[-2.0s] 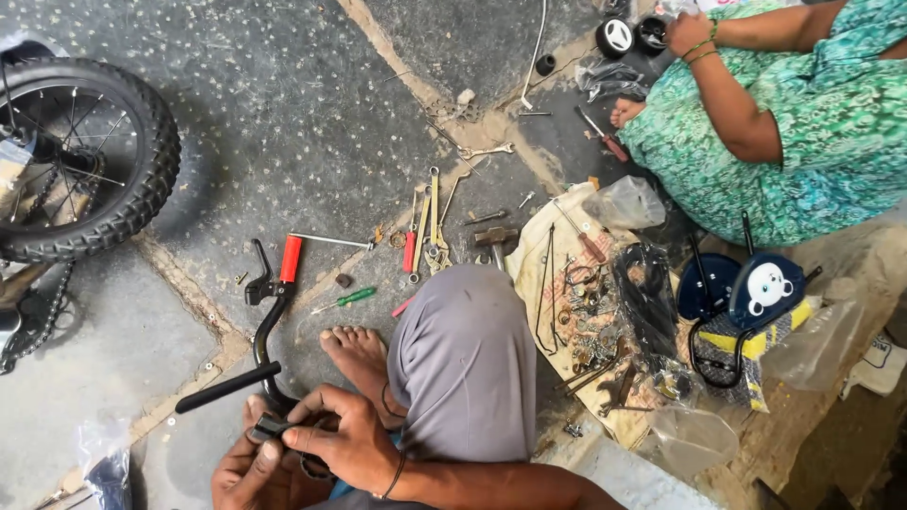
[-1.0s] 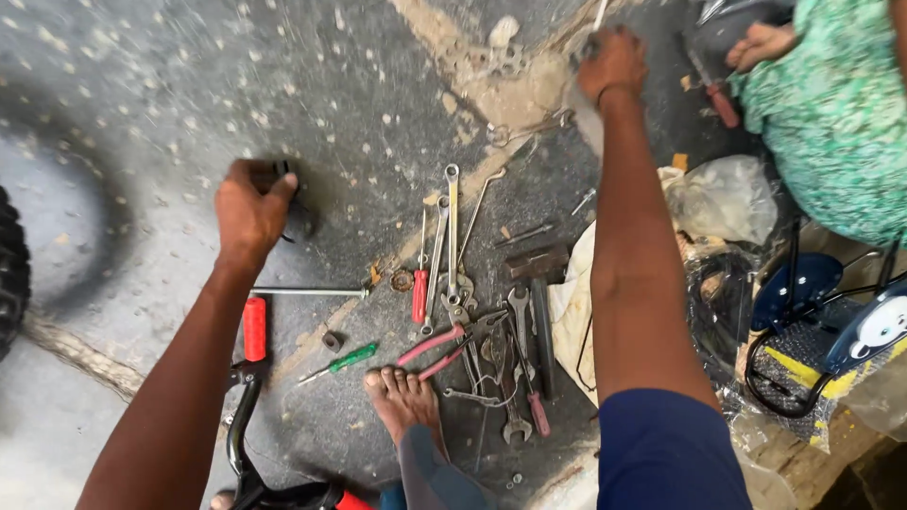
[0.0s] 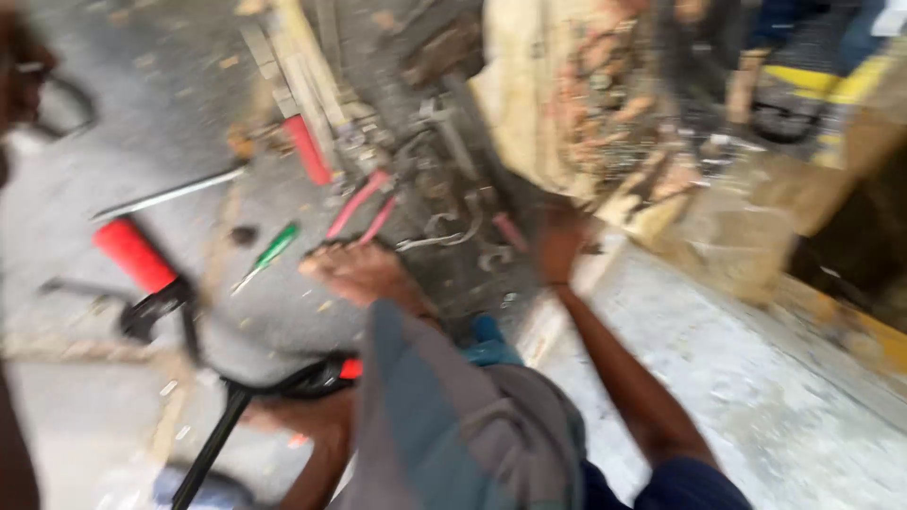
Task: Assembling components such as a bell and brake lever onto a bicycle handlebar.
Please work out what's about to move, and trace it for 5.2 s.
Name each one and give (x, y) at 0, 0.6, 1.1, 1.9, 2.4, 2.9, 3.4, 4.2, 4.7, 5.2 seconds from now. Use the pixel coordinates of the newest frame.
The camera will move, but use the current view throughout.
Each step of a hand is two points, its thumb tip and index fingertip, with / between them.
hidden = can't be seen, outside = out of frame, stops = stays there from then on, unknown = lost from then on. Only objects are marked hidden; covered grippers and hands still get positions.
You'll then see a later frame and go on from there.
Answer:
long white plastic strap: hidden (14, 113) outside outside outside outside outside hidden hidden hidden
pink-handled pliers: (374, 198) (374, 198) (336, 201) (236, 140) (177, 143) (102, 100) (44, 35) outside outside outside
right hand: (525, 219)/(536, 205) (439, 208)/(444, 200) (358, 207)/(373, 206) (288, 144)/(273, 144) (227, 193)/(186, 164) (175, 139)/(147, 128) (84, 91)/(115, 82) outside outside outside

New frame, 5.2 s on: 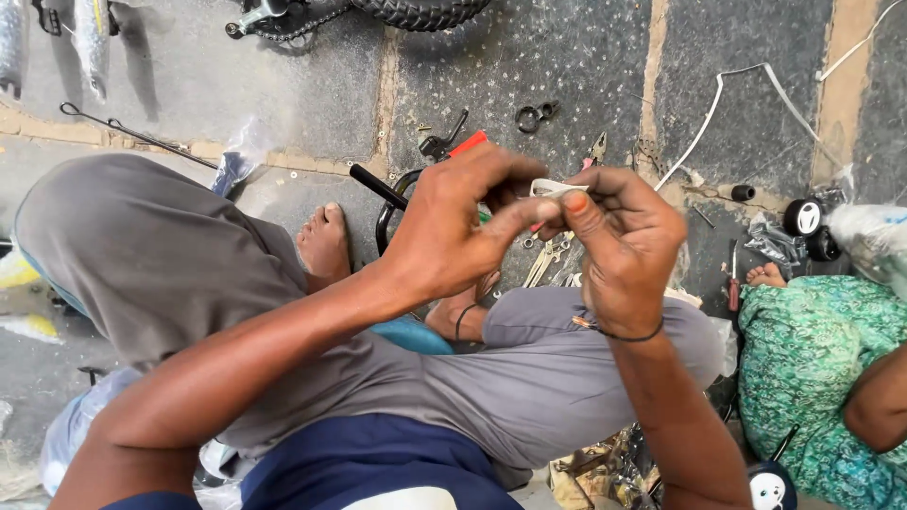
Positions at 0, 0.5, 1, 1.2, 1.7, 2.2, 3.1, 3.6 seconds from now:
small white strap piece: (557, 187) (537, 181) (522, 175) (524, 170) (525, 163) (533, 179) (433, 308) (540, 246)
left hand: (545, 207)/(546, 176) (522, 191)/(522, 178) (518, 172)/(508, 176) (519, 172)/(516, 166) (521, 177)/(523, 154) (520, 188)/(524, 174) (416, 318)/(424, 307) (372, 178)/(337, 178)
right hand: (570, 197)/(568, 181) (552, 189)/(550, 177) (527, 190)/(535, 179) (528, 184)/(534, 172) (547, 187)/(539, 163) (531, 187)/(536, 182) (441, 314)/(445, 307) (538, 252)/(536, 241)

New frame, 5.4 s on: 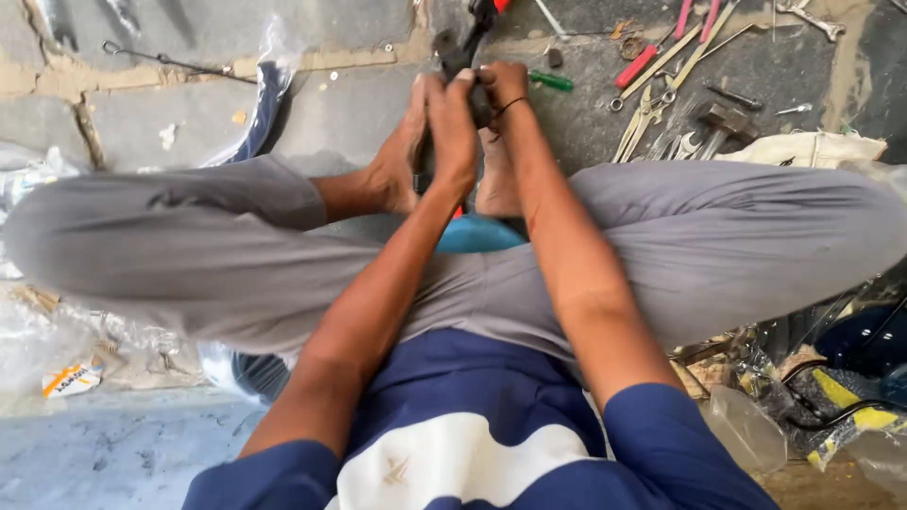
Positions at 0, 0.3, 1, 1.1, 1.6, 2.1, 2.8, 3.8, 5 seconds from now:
black handlebar with red grips: (448, 78) (424, 91) (430, 139) (430, 139) (430, 139) (430, 139) (430, 139) (430, 139) (439, 140)
black plastic clamp bracket: (479, 102) (472, 132) (477, 167) (481, 168) (474, 160) stops
left hand: (452, 90)/(460, 106) (444, 127)/(422, 106) (480, 199)/(475, 166) (481, 198)/(477, 163) (473, 187)/(469, 150) (474, 186)/(467, 149) (476, 172)/(473, 138) (474, 164)/(477, 147) (472, 166)/(458, 137)
right hand: (487, 78)/(484, 87) (500, 76)/(502, 83) (498, 187)/(505, 182) (493, 187)/(498, 181) (488, 177)/(489, 173) (495, 187)/(489, 174) (487, 178)/(495, 172) (489, 176)/(497, 157) (519, 149)/(518, 125)

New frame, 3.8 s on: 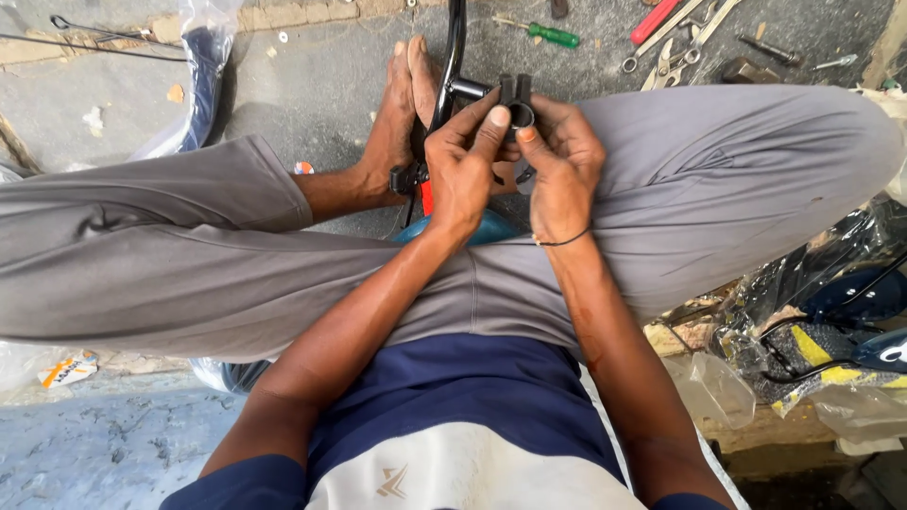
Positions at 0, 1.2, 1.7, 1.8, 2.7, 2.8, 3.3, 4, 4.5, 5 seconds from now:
black handlebar with red grips: (449, 84) (457, 87) (467, 58) (454, 42) outside outside outside outside outside outside
black plastic clamp bracket: (516, 105) (507, 105) (500, 63) (480, 20) outside outside outside outside outside outside
left hand: (503, 117)/(505, 95) (498, 118)/(480, 82) (520, 74)/(492, 51) (501, 42)/(476, 24) outside outside outside outside outside outside
right hand: (520, 130)/(529, 105) (550, 92)/(550, 62) (717, 57)/(735, 13) outside outside outside outside outside outside outside

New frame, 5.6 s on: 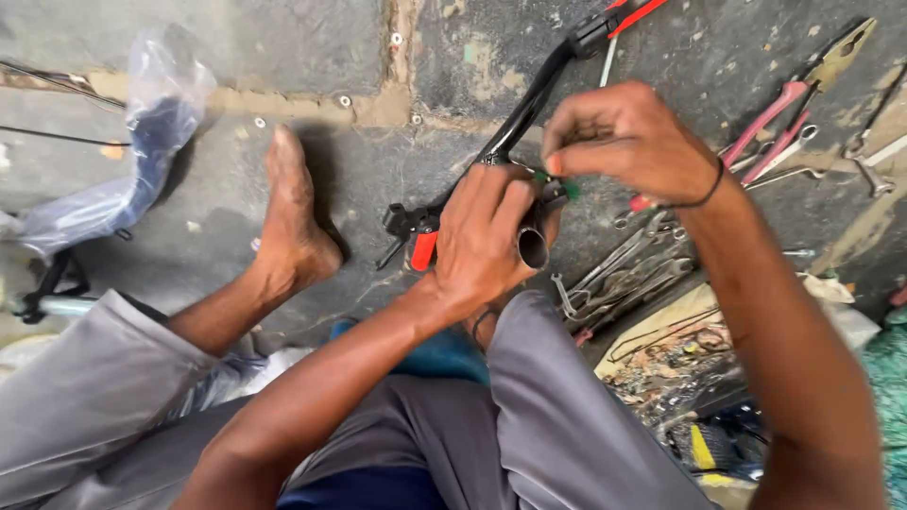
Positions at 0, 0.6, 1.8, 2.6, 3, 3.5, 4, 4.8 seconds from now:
black handlebar with red grips: (492, 157) (504, 154) (505, 160) (506, 163) (504, 163) (504, 163) (479, 136) (508, 125)
black plastic clamp bracket: (546, 195) (561, 197) (561, 204) (560, 208) (558, 209) (546, 208) (496, 154) (515, 143)
red-handled screwdriver: (645, 203) (645, 203) (645, 203) (645, 203) (645, 203) (645, 203) (645, 203) (573, 239)
left hand: (553, 208)/(535, 183) (565, 222)/(554, 194) (564, 228)/(553, 202) (564, 228)/(553, 204) (561, 229)/(551, 206) (558, 219)/(545, 200) (518, 176)/(493, 161) (479, 165)/(497, 106)
right hand: (566, 144)/(562, 137) (568, 176)/(551, 168) (558, 193)/(555, 180) (554, 198)/(564, 192) (548, 201)/(567, 194) (560, 209)/(567, 186) (701, 154)/(711, 157) (608, 264)/(592, 240)

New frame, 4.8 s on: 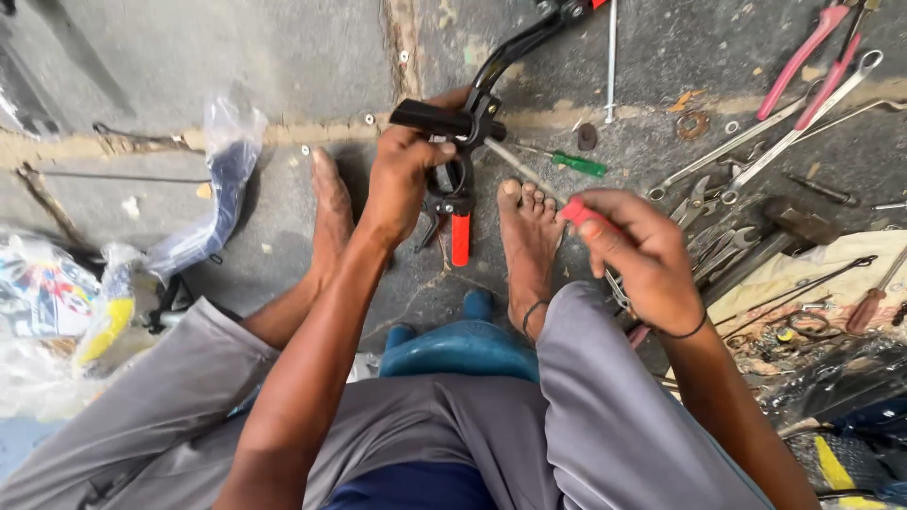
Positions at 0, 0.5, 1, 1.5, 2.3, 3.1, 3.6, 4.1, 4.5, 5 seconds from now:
black handlebar with red grips: (472, 106) (493, 96) (493, 96) (484, 103) (489, 106) (488, 105) (484, 116) (500, 116) (499, 115) (497, 123)
black plastic clamp bracket: (483, 120) (501, 106) (509, 108) (505, 116) (513, 119) (514, 117) (508, 129) (528, 127) (523, 127) (522, 137)
red-handled screwdriver: (561, 201) (592, 186) (603, 183) (597, 194) (595, 171) (604, 193) (582, 170) (614, 202) (609, 198) (602, 195)
left hand: (448, 147)/(463, 93) (525, 137)/(496, 95) (524, 139)/(500, 106) (524, 139)/(499, 107) (531, 138)/(508, 107) (530, 140)/(507, 108) (522, 145)/(501, 115) (537, 143)/(518, 119) (535, 144)/(517, 119) (532, 151)/(514, 126)
right hand: (597, 218)/(583, 198) (587, 207)/(605, 176) (623, 189)/(606, 180) (597, 209)/(586, 187) (605, 208)/(601, 187) (604, 204)/(600, 189) (604, 205)/(601, 174) (608, 214)/(603, 206) (614, 209)/(606, 199) (616, 205)/(619, 186)

